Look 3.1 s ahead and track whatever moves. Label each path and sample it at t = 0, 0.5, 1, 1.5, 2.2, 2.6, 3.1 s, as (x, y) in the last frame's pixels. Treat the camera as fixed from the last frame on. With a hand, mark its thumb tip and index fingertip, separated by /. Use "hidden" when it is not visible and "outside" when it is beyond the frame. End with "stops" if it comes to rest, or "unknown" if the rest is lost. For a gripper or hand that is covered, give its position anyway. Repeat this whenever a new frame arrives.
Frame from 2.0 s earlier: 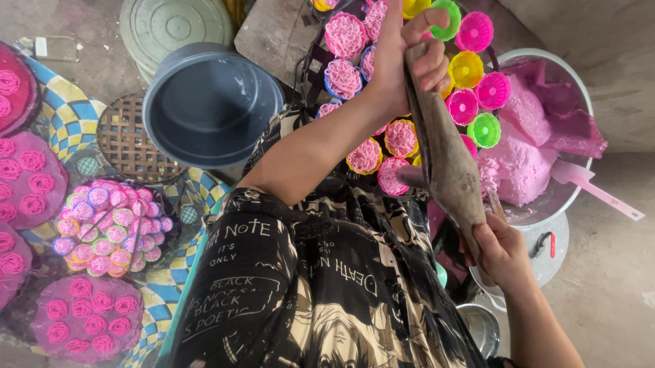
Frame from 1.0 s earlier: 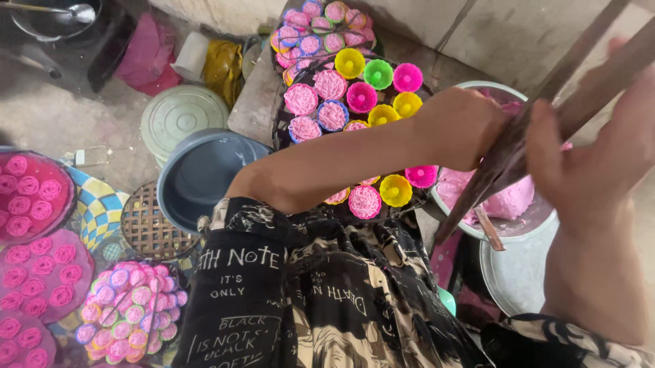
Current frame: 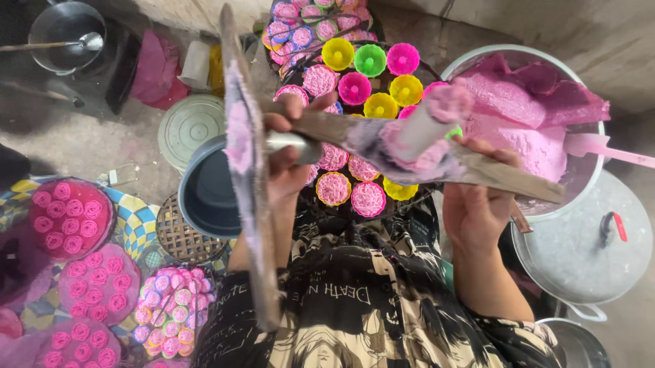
wooden press handle with metal cylinder: (246, 153) (92, 219) (89, 219) (92, 217) (104, 214) (108, 208) (122, 219)
wooden press handle with white plunger: (414, 151) (228, 143) (231, 144) (234, 145) (241, 145) (239, 146) (252, 160)
round tray of colorful molds: (363, 123) (365, 132) (366, 131) (408, 99) (497, 71) (490, 81) (503, 80)
left hand: (296, 161)/(286, 133) (108, 199)/(102, 185) (102, 199)/(108, 186) (107, 198)/(109, 183) (116, 196)/(121, 184) (120, 190)/(122, 181) (134, 204)/(137, 192)
right hand: (479, 188)/(500, 155) (429, 215)/(433, 183) (423, 209)/(428, 175) (454, 189)/(459, 161) (499, 148)/(517, 125) (480, 146)/(482, 132) (500, 157)/(499, 143)

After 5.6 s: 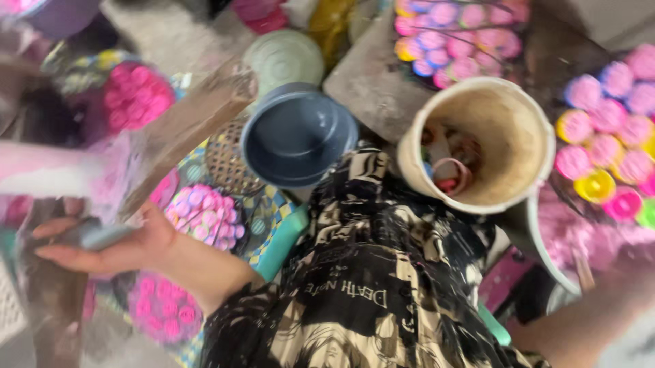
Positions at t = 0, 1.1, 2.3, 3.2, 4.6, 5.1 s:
wooden press handle with metal cylinder: (53, 264) (215, 126) (156, 164) (128, 196) (202, 129) (424, 84)
wooden press handle with white plunger: (128, 174) (340, 124) (282, 150) (266, 169) (354, 147) (562, 155)
round tray of colorful molds: (626, 133) (640, 138) (502, 71) (593, 55) (481, 137) (484, 144)
left hand: (117, 208)/(47, 243) (232, 116)/(238, 113) (166, 161)/(177, 148) (138, 180)/(149, 171) (222, 131)/(227, 109) (466, 99)/(468, 69)
right hand: (652, 247)/outside (584, 199)/(590, 173) (510, 207)/(509, 173) (617, 181)/(627, 131) (468, 246)/(473, 218) (560, 259)/(564, 266)

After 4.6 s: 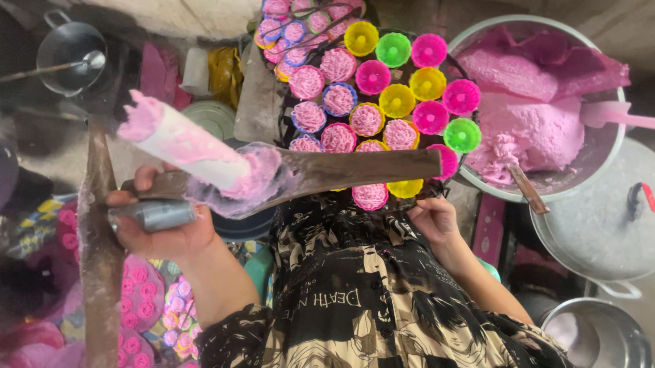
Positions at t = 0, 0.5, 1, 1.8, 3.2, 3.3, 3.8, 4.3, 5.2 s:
wooden press handle with metal cylinder: (100, 230) (251, 103) (305, 70) (345, 77) (394, 127) (448, 131) (538, 158) (521, 123) (504, 125)
wooden press handle with white plunger: (256, 176) (408, 97) (448, 99) (484, 116) (466, 184) (480, 200) (487, 196) (481, 184) (489, 207)
wooden-handled metal spatula: (523, 182) (532, 169) (601, 158) (539, 145) (613, 154) outside outside outside outside
left hand: (123, 222)/(115, 202) (296, 96)/(286, 73) (349, 85)/(338, 57) (386, 92)/(375, 66) (432, 150)/(433, 124) (461, 153)/(465, 127) (532, 164)/(539, 139) (510, 126)/(505, 116) (507, 123)/(515, 102)
right hand: (423, 204)/(415, 177) (505, 173)/(513, 177) (599, 171)/(597, 176) (520, 148)/(519, 153) (620, 179)/(611, 173) outside outside outside outside

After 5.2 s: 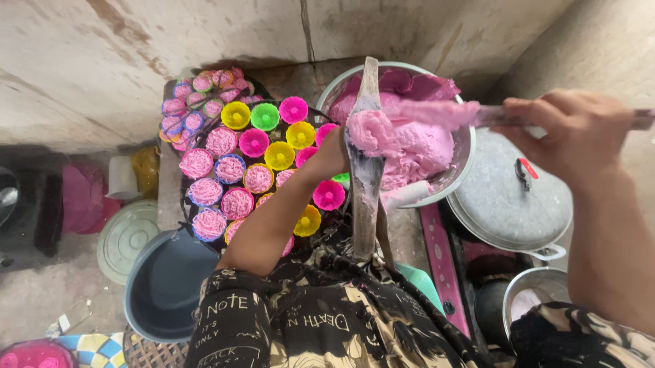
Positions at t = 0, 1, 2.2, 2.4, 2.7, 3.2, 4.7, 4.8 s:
wooden press handle with metal cylinder: (366, 151) (377, 149) (401, 141) (375, 134) (390, 141) (312, 115) (292, 176) (287, 178)
wooden press handle with white plunger: (383, 220) (369, 201) (393, 188) (376, 184) (384, 195) (355, 185) (316, 160) (341, 149)
wooden-handled metal spatula: (496, 116) (485, 126) (455, 122) (442, 157) (447, 131) (465, 146) (409, 198) (409, 198)
left hand: (367, 150)/(367, 133) (370, 148)/(367, 142) (383, 135)/(379, 129) (366, 129)/(361, 122) (380, 135)/(377, 125) (338, 124)/(341, 115) (305, 203)/(297, 177) (286, 210)/(284, 144)
right hand: (502, 131)/(520, 115) (492, 136)/(500, 119) (460, 134)/(475, 128) (443, 167)/(459, 157) (448, 143)/(463, 136) (462, 149)/(474, 136) (346, 242)/(326, 172) (361, 236)/(334, 206)

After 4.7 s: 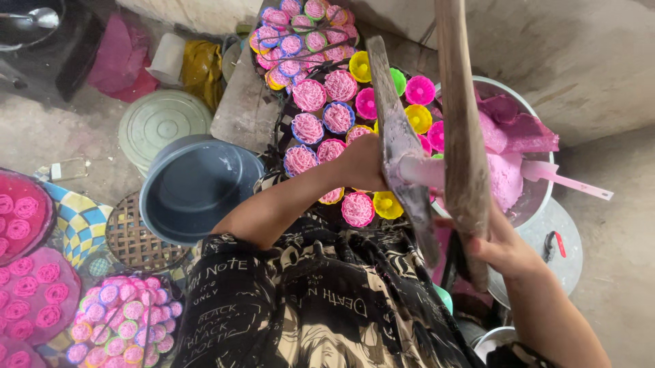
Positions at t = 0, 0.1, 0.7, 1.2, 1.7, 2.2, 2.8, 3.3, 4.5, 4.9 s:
wooden press handle with metal cylinder: (402, 158) (416, 163) (469, 222) (435, 211) (440, 199) (426, 202) (474, 196) (465, 200) (479, 204) (486, 167)
wooden press handle with white plunger: (466, 164) (489, 164) (568, 213) (491, 206) (481, 196) (459, 200) (533, 196) (499, 201) (499, 204) (507, 164)
left hand: (402, 189)/(406, 162) (400, 191)/(436, 131) (492, 127)/(539, 66) (412, 68)/(456, 77) (414, 61)/(438, 76) (398, 70)/(416, 83) (459, 47)/(507, 72) (438, 63)/(466, 73) (435, 61)/(485, 72) (479, 169)/(484, 150)
right hand: (467, 254)/(458, 176) (482, 255)/(430, 206) (586, 301)/(466, 274) (523, 285)/(457, 257) (516, 279)/(475, 241) (489, 277)/(466, 243) (572, 275)/(498, 247) (532, 253)/(496, 265) (531, 259)/(509, 261) (508, 225)/(492, 229)

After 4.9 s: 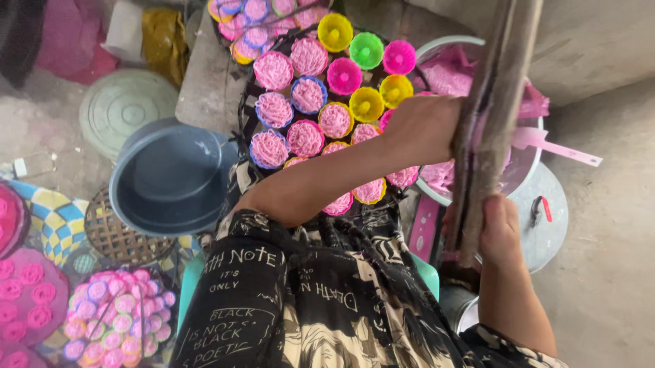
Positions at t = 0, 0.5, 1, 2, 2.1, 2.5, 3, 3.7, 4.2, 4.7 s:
wooden press handle with metal cylinder: (471, 138) (429, 203) (336, 159) (315, 105) (321, 110) (335, 128) (436, 145) (472, 147) (478, 153) (454, 136)
wooden press handle with white plunger: (494, 133) (493, 195) (563, 209) (424, 141) (431, 144) (442, 164) (439, 203) (439, 191) (442, 190) (427, 188)
wooden-handled metal spatula: (497, 210) (497, 210) (497, 210) (480, 179) (475, 179) (464, 182) (573, 166) (643, 175) outside outside
left hand: (462, 141)/(468, 120) (410, 197)/(414, 186) (360, 194)/(374, 166) (341, 132)/(343, 102) (349, 134)/(350, 102) (365, 152)/(368, 118) (435, 159)/(439, 139) (464, 145)/(459, 135) (469, 152)/(463, 140) (448, 131)/(446, 123)
right hand: (495, 199)/(478, 203) (458, 203)/(487, 170) outside (473, 173)/(471, 176) (465, 171)/(463, 173) (450, 176)/(449, 177) (586, 191)/(576, 175) (570, 165)/(557, 148) (630, 177)/(652, 170) (648, 178)/outside

